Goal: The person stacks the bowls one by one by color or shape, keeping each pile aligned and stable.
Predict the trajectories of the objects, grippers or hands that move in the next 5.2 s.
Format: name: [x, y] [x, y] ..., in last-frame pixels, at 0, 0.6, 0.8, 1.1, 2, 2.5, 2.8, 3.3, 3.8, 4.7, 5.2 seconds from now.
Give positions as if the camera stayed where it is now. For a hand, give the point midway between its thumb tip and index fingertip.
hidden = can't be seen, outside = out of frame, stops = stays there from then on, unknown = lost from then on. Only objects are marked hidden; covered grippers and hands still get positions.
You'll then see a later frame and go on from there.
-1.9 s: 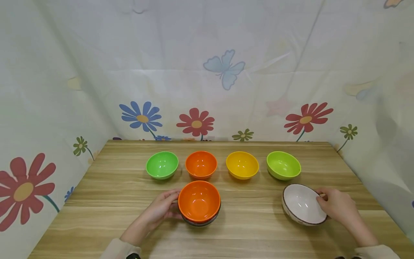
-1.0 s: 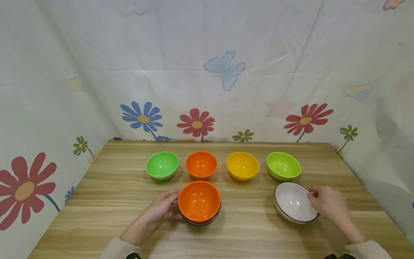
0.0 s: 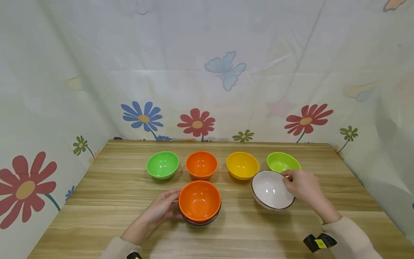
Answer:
white bowl with brown rim: [272, 191] [258, 183] [252, 181] [247, 179] [225, 178] [213, 182] [207, 187] [203, 192] [201, 196] stops
right hand: [283, 177] [267, 168] [262, 165] [256, 163] [235, 160] [223, 163] [218, 167] [214, 172] [211, 176] stops

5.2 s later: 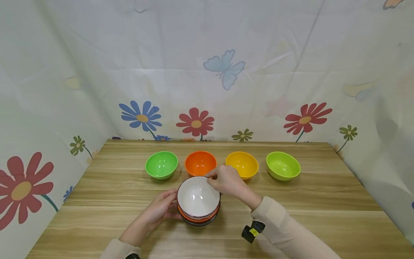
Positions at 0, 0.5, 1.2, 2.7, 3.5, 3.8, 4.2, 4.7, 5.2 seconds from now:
left hand: [187, 190] [187, 190] [187, 190] [187, 189] [187, 190] [187, 190] [184, 189] [176, 187] [159, 181]
right hand: [209, 178] [209, 178] [212, 178] [220, 183] [219, 185] stops

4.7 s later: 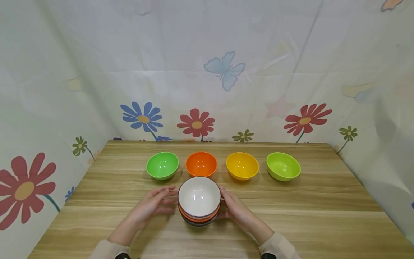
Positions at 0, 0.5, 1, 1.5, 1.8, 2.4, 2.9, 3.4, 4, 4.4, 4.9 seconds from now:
left hand: [176, 187] [160, 181] [148, 175] [146, 166] [149, 163] [154, 162] stops

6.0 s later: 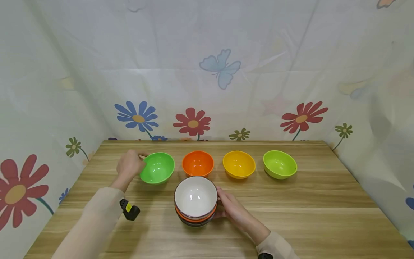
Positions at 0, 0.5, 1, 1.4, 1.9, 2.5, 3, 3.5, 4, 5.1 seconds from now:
bright green plastic bowl: [157, 168] [158, 168] [163, 168] [167, 169] [173, 171] [184, 179] [192, 187] [194, 192] stops
left hand: [150, 158] [154, 155] [158, 154] [163, 154] [170, 155] [180, 162] [188, 169] [190, 174] stops

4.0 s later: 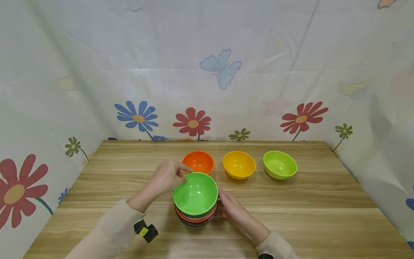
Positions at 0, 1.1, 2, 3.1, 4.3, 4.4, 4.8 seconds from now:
left hand: [192, 176] [193, 176] [194, 173] [183, 159] [184, 156] [185, 156] [189, 156]

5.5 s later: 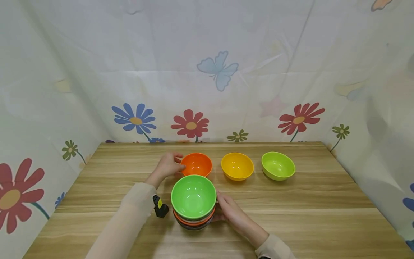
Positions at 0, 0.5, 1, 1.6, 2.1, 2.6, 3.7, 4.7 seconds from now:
orange plastic bowl: [196, 165] [196, 165] [196, 166] [197, 166] [194, 165] [188, 163] [171, 159] [171, 162]
left hand: [189, 161] [189, 163] [189, 163] [188, 163] [186, 161] [179, 159] [164, 150] [166, 148]

